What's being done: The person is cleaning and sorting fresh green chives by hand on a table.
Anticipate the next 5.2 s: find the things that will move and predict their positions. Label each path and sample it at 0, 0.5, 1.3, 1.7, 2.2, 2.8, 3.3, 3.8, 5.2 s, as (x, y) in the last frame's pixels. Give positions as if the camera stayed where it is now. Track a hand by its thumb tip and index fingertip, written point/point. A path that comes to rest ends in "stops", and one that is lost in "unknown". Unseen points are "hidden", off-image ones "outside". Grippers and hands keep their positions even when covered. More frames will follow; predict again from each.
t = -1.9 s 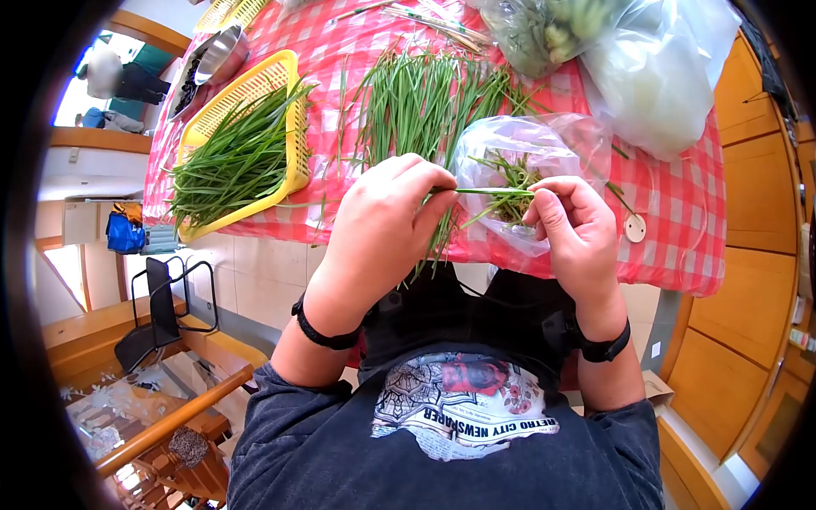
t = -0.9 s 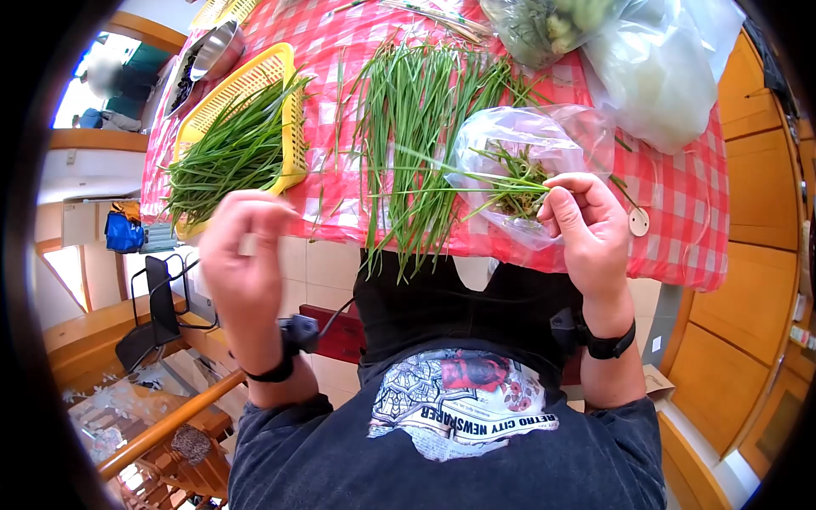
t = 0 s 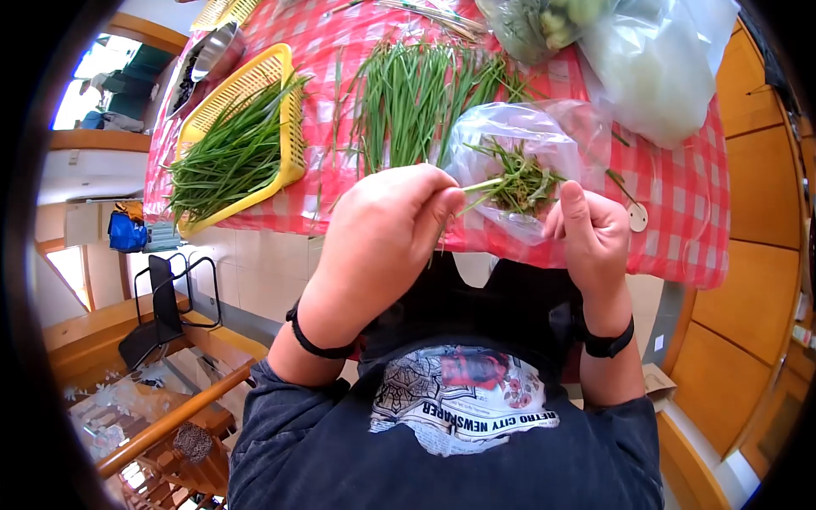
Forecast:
green chive stalk: (469, 189) (461, 193) (467, 209) (479, 215) (453, 211) (462, 166) (507, 198) (518, 201) (488, 197)
left hand: (452, 189)/(445, 187) (441, 195)/(438, 193) (457, 215)/(455, 202) (471, 220)/(464, 210) (400, 228)/(393, 222) (307, 201)/(301, 216) (489, 232)/(501, 188) (502, 210)/(506, 194) (458, 213)/(459, 177)
right hand: (559, 195)/(555, 208) (508, 199)/(503, 169) (483, 199)/(479, 197) (493, 211)/(488, 210) (564, 196)/(558, 193) (594, 168)/(584, 170) (553, 188)/(546, 182) (528, 200)/(522, 197) (566, 176)/(553, 183)

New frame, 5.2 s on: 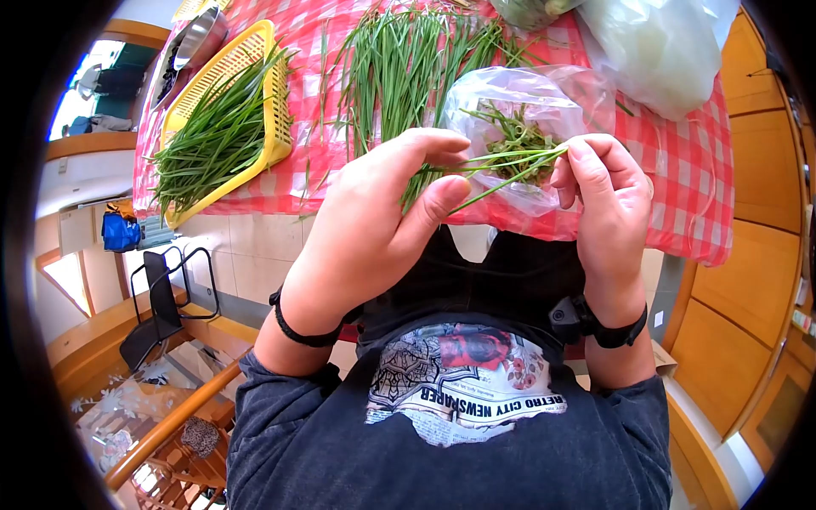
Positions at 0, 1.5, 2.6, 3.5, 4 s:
green chive stalk: (491, 162) (465, 174) (508, 133) (522, 152) (502, 177)
left hand: (459, 180)/(458, 141) (428, 189)/(426, 192) (389, 212)/(383, 203) (390, 173)/(386, 138) (378, 208)/(375, 201)
right hand: (575, 140)/(561, 148) (532, 162)/(527, 149) (605, 156)/(594, 152) (629, 177)/(615, 170) (659, 183)/(643, 178)

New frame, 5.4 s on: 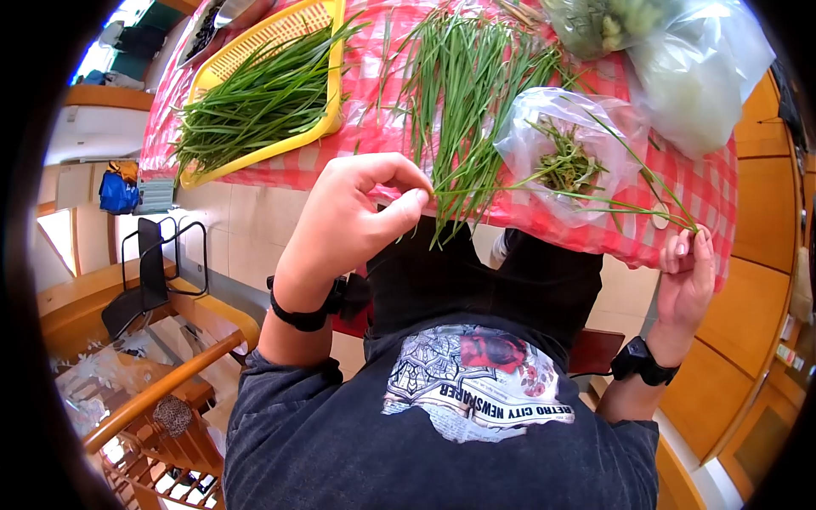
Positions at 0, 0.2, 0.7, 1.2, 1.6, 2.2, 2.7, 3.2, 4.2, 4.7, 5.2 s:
green chive stalk: (593, 200) (604, 215) (675, 206) (655, 168) (644, 159) (640, 172) (638, 179) (660, 155) (610, 193) (610, 197) (631, 192)
left hand: (422, 192)/(423, 186) (442, 189)/(443, 184) (549, 176)/(552, 165) (586, 172)/(583, 155) (589, 171)/(594, 142) (578, 171)/(576, 161) (566, 165)/(565, 158) (586, 164)/(576, 150) (552, 124)/(553, 94) (547, 135)/(552, 114) (545, 140)/(551, 118)
right hand: (703, 233)/(693, 226) (712, 243)/(704, 235) (737, 264)/(728, 264) (730, 244)/(719, 245) (720, 227)/(710, 227) (703, 215)/(692, 214) (702, 215)/(691, 216) (723, 224)/(708, 231) (684, 230)/(677, 224) (684, 232)/(677, 227) unknown

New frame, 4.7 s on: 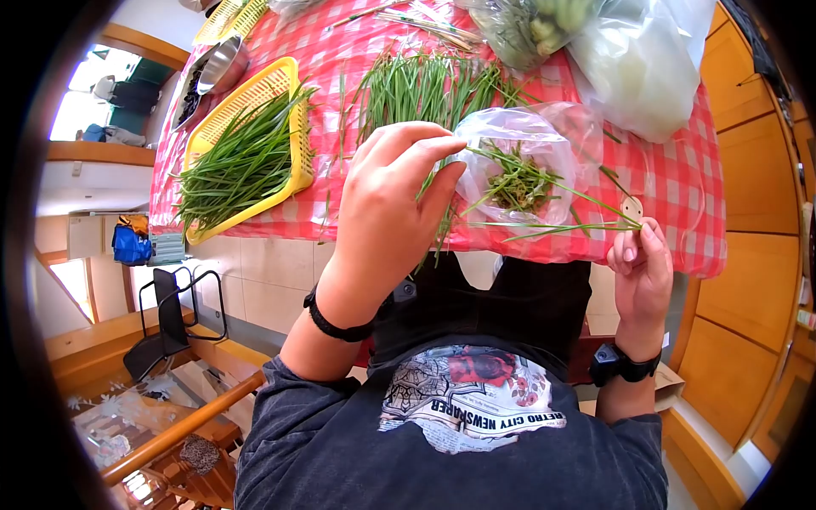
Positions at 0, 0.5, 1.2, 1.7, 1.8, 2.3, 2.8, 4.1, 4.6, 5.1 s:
green chive stalk: (561, 204) (558, 197) (559, 198) (559, 200) (559, 202) (626, 214) (653, 157) (232, 158) hidden hidden
left hand: (460, 163)/(458, 143) (460, 168)/(460, 147) (459, 166)/(458, 156) (458, 174)/(459, 167) (463, 179)/(460, 173) (494, 172)/(487, 167) (503, 155)/(501, 141) (173, 183)/(185, 170) (307, 175)/(306, 186) (387, 119)/(355, 97)

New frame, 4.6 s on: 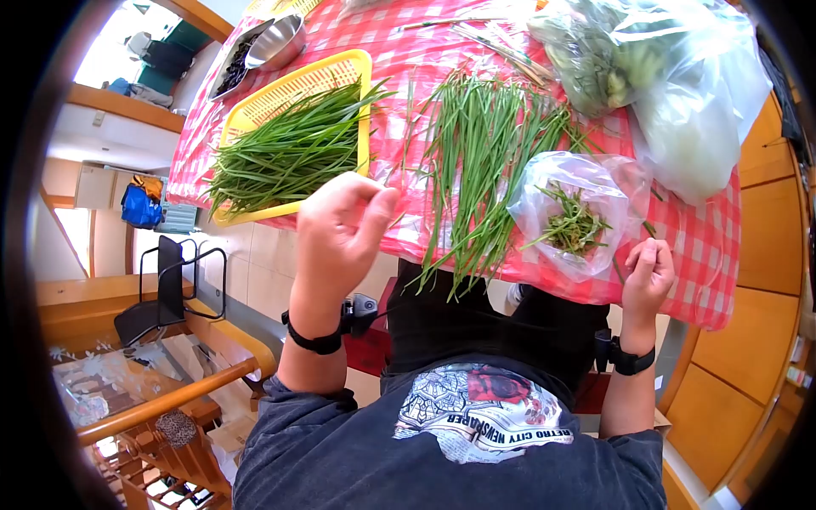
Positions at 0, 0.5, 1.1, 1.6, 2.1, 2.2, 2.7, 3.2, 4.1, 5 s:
left hand: (390, 185)/(382, 196) (465, 141)/(432, 110) (439, 214)/(402, 177) (434, 241)/(410, 202) (429, 236)/(397, 193) (432, 231)/(399, 186) (467, 199)/(429, 145) (458, 108)/(444, 93) (455, 76)/(449, 64) (508, 50)/(501, 18)

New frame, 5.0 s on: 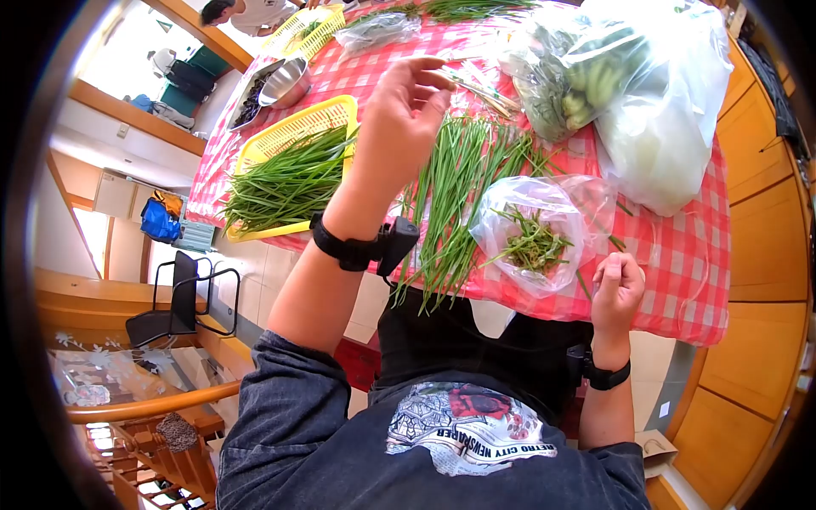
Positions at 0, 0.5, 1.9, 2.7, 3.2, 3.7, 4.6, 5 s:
green chive stalk: hidden (446, 184) (501, 202) (495, 249) (497, 243) (484, 230) (504, 246) (501, 247)
left hand: (446, 91)/(439, 64) (545, 237)/(583, 208) (522, 245)/(526, 219) (495, 256)/(493, 244) (494, 245)/(494, 237) (471, 233)/(469, 225) (502, 252)/(503, 239) (495, 247)/(487, 241)
right hand: (611, 252)/(605, 269) (565, 241)/(566, 223) (572, 215)/(563, 219) (531, 247)/(529, 237) (515, 245)/(520, 231) (544, 222)/(538, 229) (516, 247)/(519, 244) (522, 245)/(521, 238)

